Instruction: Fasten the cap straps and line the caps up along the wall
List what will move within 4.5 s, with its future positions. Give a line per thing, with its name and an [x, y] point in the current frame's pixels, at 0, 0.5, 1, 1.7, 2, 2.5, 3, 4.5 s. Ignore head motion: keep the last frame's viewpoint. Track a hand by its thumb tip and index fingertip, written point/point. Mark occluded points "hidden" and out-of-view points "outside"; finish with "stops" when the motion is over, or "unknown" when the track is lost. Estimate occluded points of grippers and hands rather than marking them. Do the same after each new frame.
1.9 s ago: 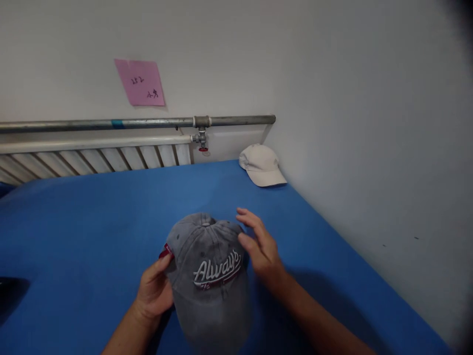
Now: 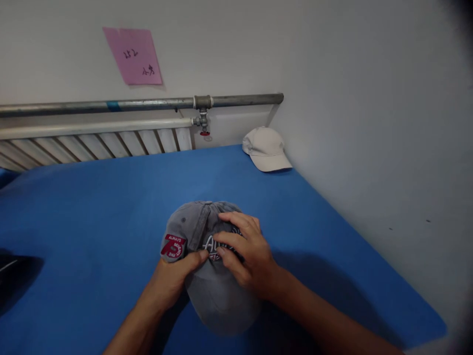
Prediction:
gray "Always" baseball cap: [211, 262] [212, 265] [213, 263] [212, 259] [213, 260] [214, 259] [216, 261] [216, 252]
left hand: [208, 248]/[204, 223] [206, 252]/[203, 228] [208, 247]/[205, 225] [205, 251]/[208, 233] [207, 257]/[209, 238] [207, 260]/[210, 251] [205, 259]/[208, 251] [210, 240]/[208, 225]
right hand: [224, 246]/[214, 239] [219, 250]/[214, 240] [220, 250]/[213, 240] [218, 250]/[212, 240] [216, 251]/[213, 239] [216, 250]/[215, 242] [216, 252]/[214, 244] [232, 238]/[225, 228]

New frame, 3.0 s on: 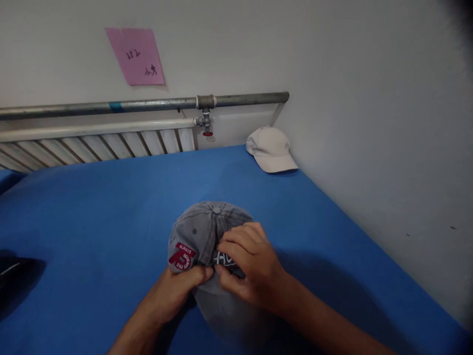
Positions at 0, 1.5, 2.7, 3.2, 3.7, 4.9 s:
gray "Always" baseball cap: [220, 269] [219, 260] [218, 263] [218, 258] [177, 237] [179, 233]
left hand: [208, 267]/[212, 257] [213, 247]/[211, 230] [210, 251]/[212, 239] [205, 239]/[210, 236] [143, 224]/[144, 213] [115, 227]/[122, 212]
right hand: [220, 260]/[218, 252] [237, 245]/[230, 235] [218, 257]/[215, 250] [219, 255]/[216, 247] [234, 227]/[231, 221] [223, 239]/[220, 237]

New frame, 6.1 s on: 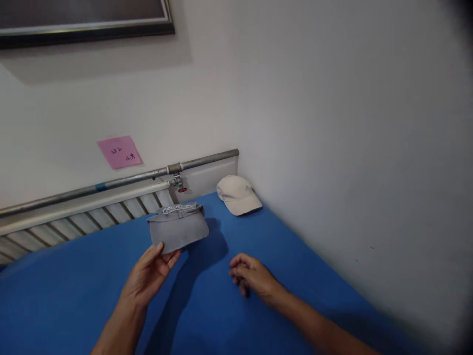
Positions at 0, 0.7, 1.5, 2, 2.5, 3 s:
gray "Always" baseball cap: [177, 226] [206, 205] [202, 194] [203, 194] [209, 207] [208, 210]
left hand: [165, 246]/[165, 237] [203, 223]/[202, 219] [195, 206]/[195, 201] [197, 208]/[198, 201] [201, 224]/[201, 220] [197, 215]/[193, 215]
right hand: [233, 271]/[232, 267] [230, 280]/[228, 278] [232, 284]/[228, 281] [233, 284]/[227, 283] stops

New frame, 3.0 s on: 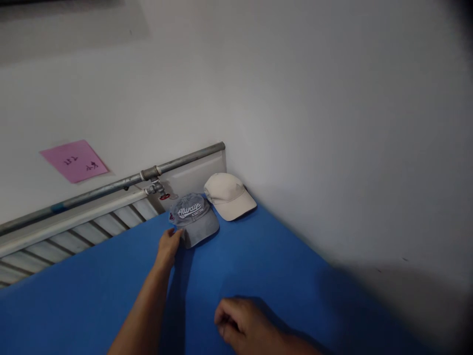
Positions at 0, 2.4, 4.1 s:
gray "Always" baseball cap: [194, 218] [168, 234] [183, 223]
left hand: [180, 227]/[177, 227] [164, 305]/[167, 292] [163, 306]/[170, 290]
right hand: [224, 328]/[214, 329] [193, 228]/[193, 226] [206, 224]/[206, 224]

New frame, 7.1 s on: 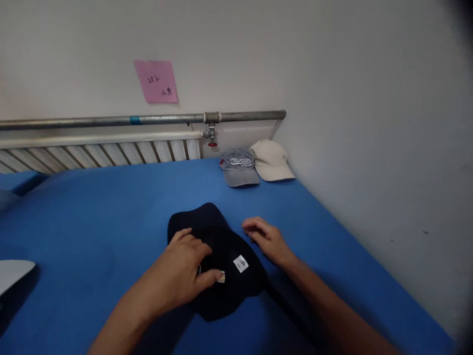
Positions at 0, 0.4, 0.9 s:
black baseball cap: [218, 261] [216, 261] [197, 262]
left hand: [220, 273]/[214, 262] [213, 283]/[219, 271] [201, 246]/[201, 242]
right hand: [249, 230]/[244, 229] [288, 311]/[264, 308] [223, 257]/[206, 263]

